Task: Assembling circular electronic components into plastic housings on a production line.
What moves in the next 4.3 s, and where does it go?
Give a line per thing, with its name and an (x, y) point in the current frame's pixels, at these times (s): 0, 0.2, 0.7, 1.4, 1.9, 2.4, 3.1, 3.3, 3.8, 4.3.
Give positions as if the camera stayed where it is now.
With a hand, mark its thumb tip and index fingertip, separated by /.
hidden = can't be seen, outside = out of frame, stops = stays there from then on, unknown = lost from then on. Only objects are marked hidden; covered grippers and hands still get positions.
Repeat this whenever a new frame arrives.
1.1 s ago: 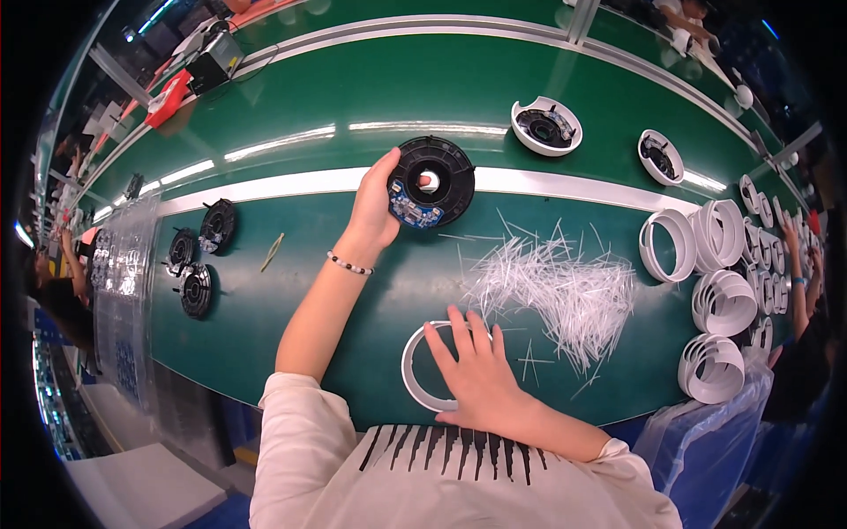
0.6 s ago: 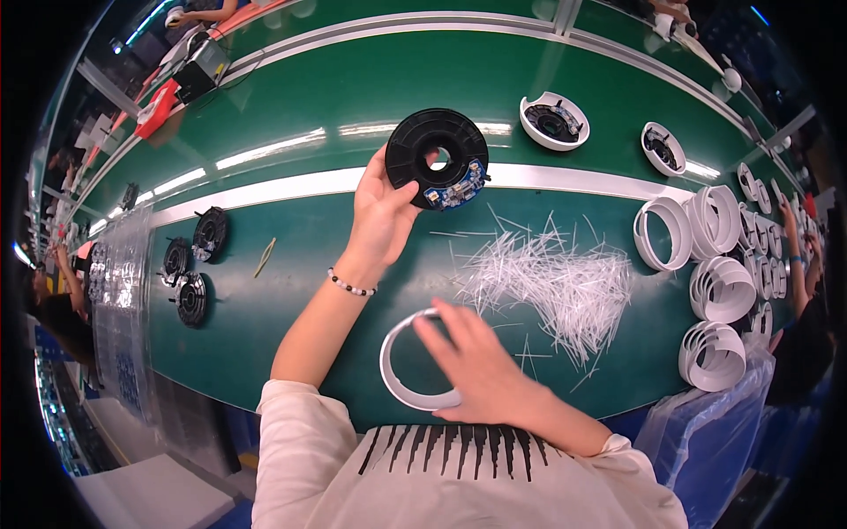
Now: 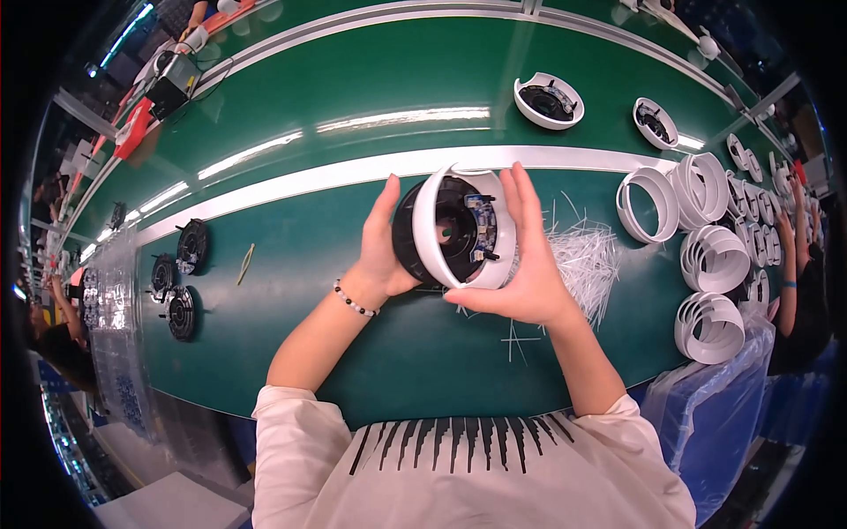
black round component with circuit board: (445, 229) (450, 217) (435, 218) (379, 199) (420, 146) (511, 90) stops
white plastic ring housing: (466, 229) (465, 218) (441, 220) (379, 204) (419, 143) (511, 90) stops
black round component with circuit board: (193, 246) (193, 246) (193, 246) (193, 246) (193, 246) (193, 246) (200, 223) (236, 232) (260, 247) (314, 272)
white plastic ring housing: (647, 205) (647, 205) (647, 205) (647, 205) (647, 205) (617, 196) (353, 325) (378, 325) (317, 317) (314, 268)
left hand: (403, 185)/(467, 182) (407, 166)/(464, 165) (393, 169)/(467, 163) (351, 181)/(410, 159) (357, 123)/(386, 120) (297, 106)/(285, 105) (193, 212)/(185, 206) (231, 228)/(224, 225) (271, 251)/(261, 234) (287, 256)/(347, 240)
right hand: (456, 291)/(521, 165) (451, 289)/(516, 153) (448, 282)/(474, 141) (400, 260)/(433, 134) (539, 219)/(585, 161) (609, 211)/(612, 207) (395, 380)/(388, 371) (406, 386)/(392, 371) (377, 361)/(324, 274) (348, 321)/(391, 202)

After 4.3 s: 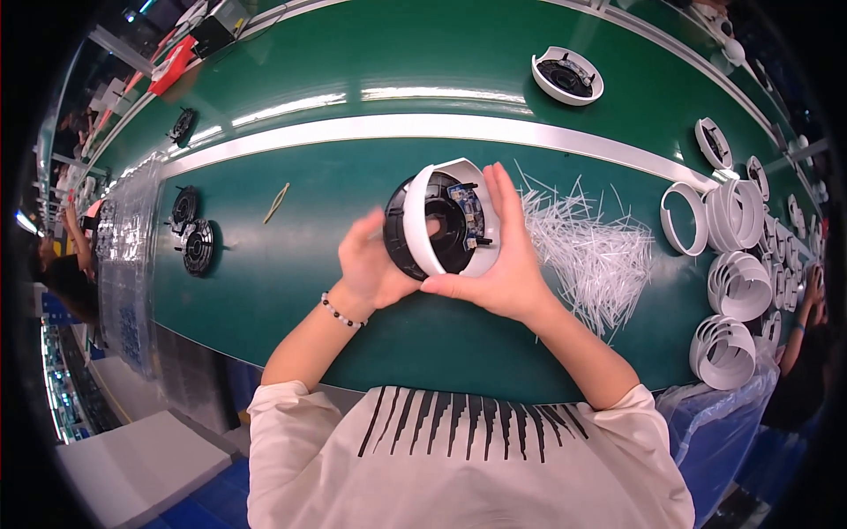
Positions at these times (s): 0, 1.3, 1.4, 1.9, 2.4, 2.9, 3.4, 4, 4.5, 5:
black round component with circuit board: (434, 226) (532, 187) (582, 171) (460, 44) (415, 49) stops
white plastic ring housing: (453, 221) (541, 188) (596, 172) (462, 44) (415, 49) stops
black round component with circuit board: (200, 247) (200, 247) (200, 247) (200, 247) (200, 247) (217, 248) (260, 228) (363, 237) (430, 219) (430, 213)
white plastic ring housing: (684, 218) (684, 218) (684, 218) (684, 218) (594, 237) (408, 325) (408, 335) (441, 236) (430, 210) (438, 206)
left hand: (375, 201)/(446, 198) (454, 184)/(500, 156) (471, 164)/(519, 136) (412, 54)/(437, 52) (218, 137)/(201, 121) (211, 245)/(194, 233) (276, 213)/(277, 185) (356, 237)/(352, 205) (407, 179)/(434, 178) (399, 162)/(455, 171)
right hand: (430, 288)/(502, 168) (450, 256)/(553, 147) (462, 244)/(561, 141) (660, 263)/(674, 246) (575, 301)/(589, 299) (409, 385)/(406, 368) (429, 387)/(387, 298) (420, 293)/(482, 179) (407, 265)/(476, 146) (418, 265)/(480, 150)

